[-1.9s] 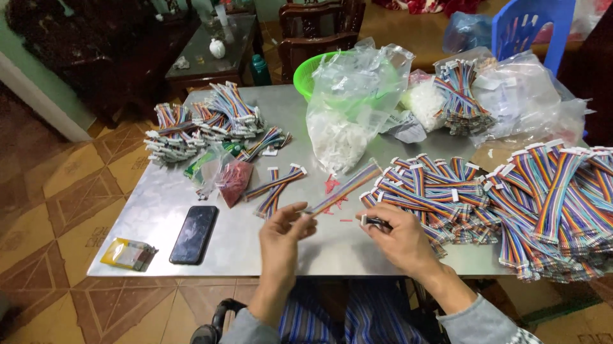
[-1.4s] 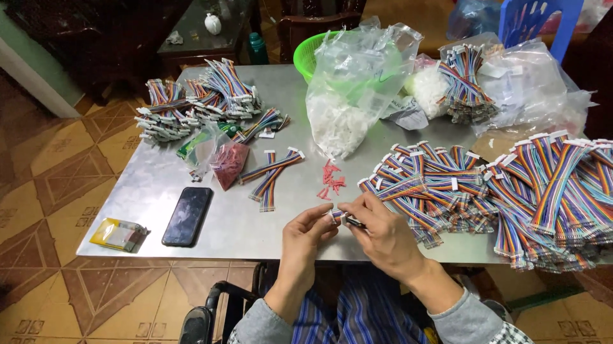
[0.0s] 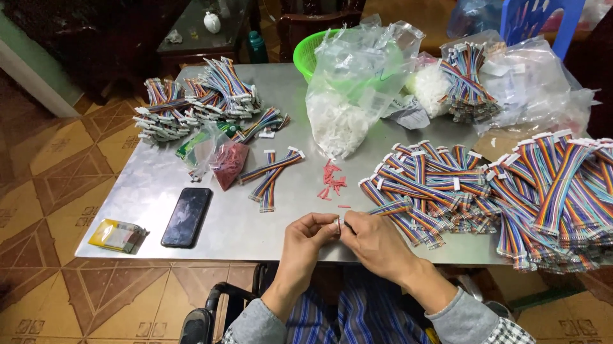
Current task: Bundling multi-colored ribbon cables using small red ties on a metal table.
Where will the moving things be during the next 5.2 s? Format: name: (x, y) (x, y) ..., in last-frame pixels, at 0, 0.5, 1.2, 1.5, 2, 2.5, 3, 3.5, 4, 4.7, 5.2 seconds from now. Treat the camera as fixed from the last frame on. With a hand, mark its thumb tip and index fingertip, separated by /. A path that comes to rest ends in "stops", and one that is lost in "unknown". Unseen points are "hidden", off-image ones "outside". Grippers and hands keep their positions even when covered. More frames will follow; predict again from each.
rainbow ribbon cable: (267, 168) (267, 168) (267, 168) (261, 174) (262, 176) (287, 143) (347, 198) (347, 220) (349, 226) (382, 216) (370, 207)
small black connector tool with wires: (347, 226) (346, 222) (392, 185) (373, 199) (351, 200) (360, 198) (384, 214) (360, 227) (352, 233) (344, 227) (340, 225)
left hand: (338, 225)/(339, 219) (332, 221)/(334, 213) (313, 189)/(312, 169) (304, 173)/(305, 162) (303, 179)/(312, 172) (270, 126)/(277, 107) (318, 204)/(318, 193) (329, 220)/(330, 210) (337, 222)/(341, 217) (337, 225)/(337, 219) (331, 221)/(331, 215)
right hand: (345, 226)/(357, 235) (347, 223)/(357, 232) (391, 195)/(393, 186) (366, 203)/(364, 194) (350, 207)/(351, 201) (356, 206)/(350, 195) (368, 218)/(364, 206) (353, 227)/(344, 207) (342, 234)/(332, 213) (342, 227)/(353, 234) (337, 228)/(350, 235)

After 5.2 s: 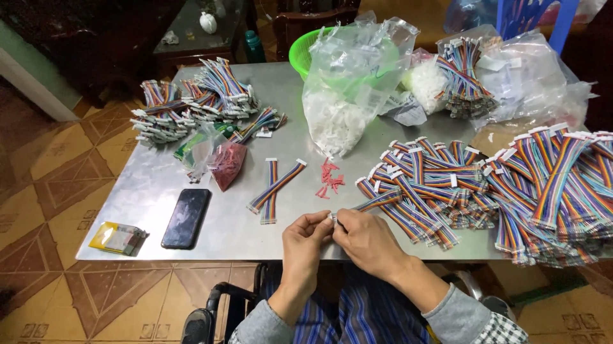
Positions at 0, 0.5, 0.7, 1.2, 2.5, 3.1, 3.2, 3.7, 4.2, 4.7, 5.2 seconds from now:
rainbow ribbon cable: (370, 204) (384, 218) hidden hidden hidden hidden hidden hidden hidden hidden hidden
rainbow ribbon cable: (278, 186) (278, 186) (301, 167) (292, 130) (301, 181) (305, 182) (305, 180) (300, 184) (358, 216) (333, 236) (366, 215)
small black connector tool with wires: (340, 223) (387, 214) (406, 195) (378, 196) (348, 189) (360, 177) (357, 176) (373, 187) (361, 222) (348, 230) (351, 223)
left hand: (331, 219)/(331, 213) (307, 178)/(301, 166) (302, 173)/(293, 159) (292, 150)/(291, 147) (281, 210)/(280, 197) (282, 210)/(280, 197) (282, 209)/(280, 198) (289, 209)/(286, 199) (324, 220)/(324, 208) (333, 225)/(337, 217) (334, 223)/(334, 215)
right hand: (337, 226)/(350, 233) (379, 218)/(390, 225) (392, 211)/(405, 197) (373, 200)/(370, 191) (351, 195)/(346, 186) (352, 181)/(358, 178) (351, 181)/(359, 182) (368, 192)/(361, 188) (352, 225)/(345, 203) (336, 234)/(328, 217) (347, 224)/(363, 236)

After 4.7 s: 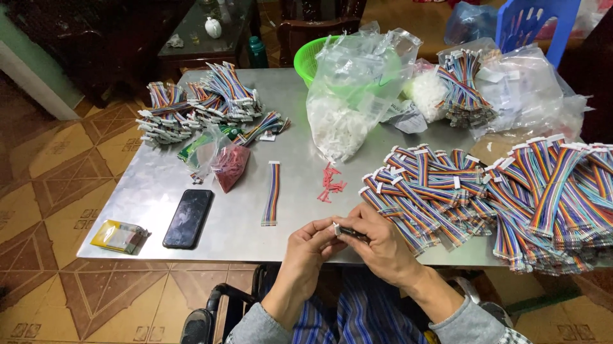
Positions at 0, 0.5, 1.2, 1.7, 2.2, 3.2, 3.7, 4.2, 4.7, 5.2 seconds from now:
rainbow ribbon cable: (350, 227) (379, 213) (379, 214) (377, 217) (377, 215) (367, 207) (384, 209) hidden hidden hidden
rainbow ribbon cable: (272, 193) (272, 193) (272, 193) (272, 193) (272, 193) (272, 193) (272, 193) (298, 191) (288, 179) (299, 161)
small black connector tool with wires: (351, 232) (353, 226) (351, 229) (347, 236) (348, 230) (379, 217) (394, 211) (358, 182) (353, 176) (383, 210)
left hand: (336, 227)/(340, 219) (337, 225)/(337, 218) (331, 225)/(335, 217) (332, 227)/(336, 221) (337, 230)/(336, 222) (332, 226)/(333, 220) (302, 217)/(291, 192) (292, 212)/(292, 198) (291, 182)/(289, 174) (288, 168)/(289, 158)
right hand: (339, 235)/(331, 218) (350, 227)/(365, 238) (337, 233)/(330, 216) (343, 240)/(326, 217) (343, 230)/(359, 240) (336, 227)/(347, 233) (385, 216)/(403, 224) (354, 191)/(354, 187) (356, 182)/(356, 178) (384, 214)/(373, 208)

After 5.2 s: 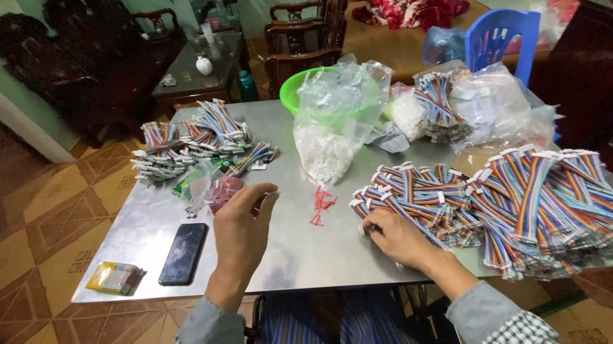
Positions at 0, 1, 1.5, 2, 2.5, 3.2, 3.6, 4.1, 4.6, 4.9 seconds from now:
rainbow ribbon cable: (268, 195) (322, 248) (318, 255) (320, 248) (343, 234) (339, 232) (337, 236) (398, 188) hidden hidden
small black connector tool with wires: (373, 228) (352, 252) (345, 260) (341, 252) (340, 249) (331, 252) (330, 252) (428, 190) (446, 182) (357, 210)
left hand: (274, 195)/(275, 186) (329, 250)/(330, 239) (330, 252)/(335, 246) (327, 251)/(328, 245) (326, 251)/(326, 246) (320, 249)/(321, 245) (317, 251)/(317, 246) (191, 262)/(181, 241) (170, 279)/(159, 254) (252, 266)/(229, 240)
right hand: (373, 232)/(362, 227) (346, 256)/(335, 236) (336, 263)/(323, 244) (336, 254)/(353, 261) (336, 250)/(352, 260) (329, 254)/(342, 260) (326, 256)/(340, 260) (416, 198)/(422, 199) (430, 190)/(445, 193) (346, 223)/(352, 223)

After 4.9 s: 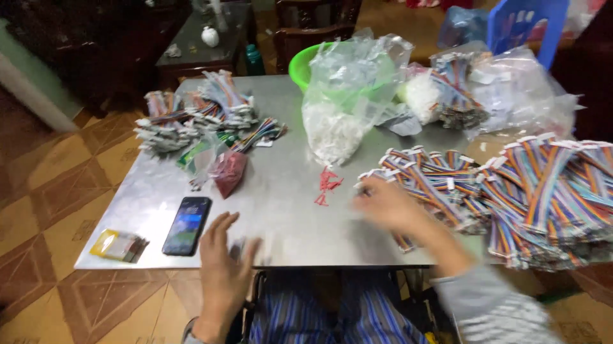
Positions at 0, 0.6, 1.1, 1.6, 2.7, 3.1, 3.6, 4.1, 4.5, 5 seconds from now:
small black connector tool with wires: (365, 192) (266, 204) stops
bunch of rainbow ribbon cables: (426, 191) (426, 191) (404, 188) (406, 186) (413, 186) (409, 192) (400, 188) (400, 190) (399, 190) (416, 164)
left hand: (257, 241)/(236, 215) (312, 261)/(289, 215) (405, 239)/(370, 191) (391, 206)/(372, 178) (417, 190)/(369, 157) (406, 202)/(370, 169) (400, 188)/(376, 179) (412, 188)/(386, 182) (418, 198)/(396, 191) (435, 191)/(411, 161)
right hand: (354, 204)/(359, 205) (379, 189)/(390, 155) (394, 197)/(428, 168) (403, 201)/(415, 177) (426, 188)/(443, 188) (419, 182)/(433, 188) (424, 177)/(429, 185) (405, 182)/(417, 186) (418, 188)/(421, 191) (401, 181)/(420, 178)

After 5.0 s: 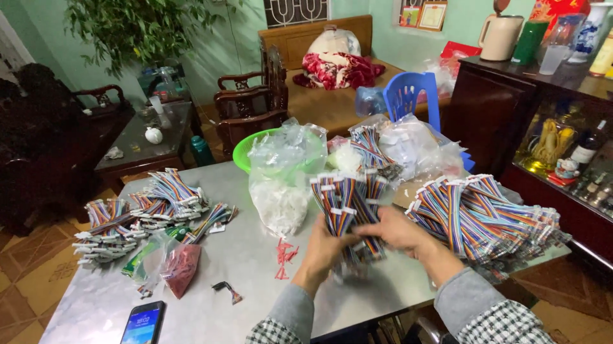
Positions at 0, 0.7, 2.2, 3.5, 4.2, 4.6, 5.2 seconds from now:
bunch of rainbow ribbon cables: (351, 220) (360, 228) (356, 257) (302, 301) (294, 309) (327, 326) outside
left hand: (371, 239)/(348, 218) (377, 253)/(349, 206) (367, 254)/(359, 239) (323, 292)/(318, 274) (319, 307)/(312, 307) (344, 325)/(338, 315) outside/(336, 342)
right hand: (344, 236)/(360, 230) (349, 237)/(354, 216) (333, 263)/(324, 217) (334, 254)/(337, 257) (351, 311)/(344, 313) (350, 316)/(313, 311) outside/(316, 307)

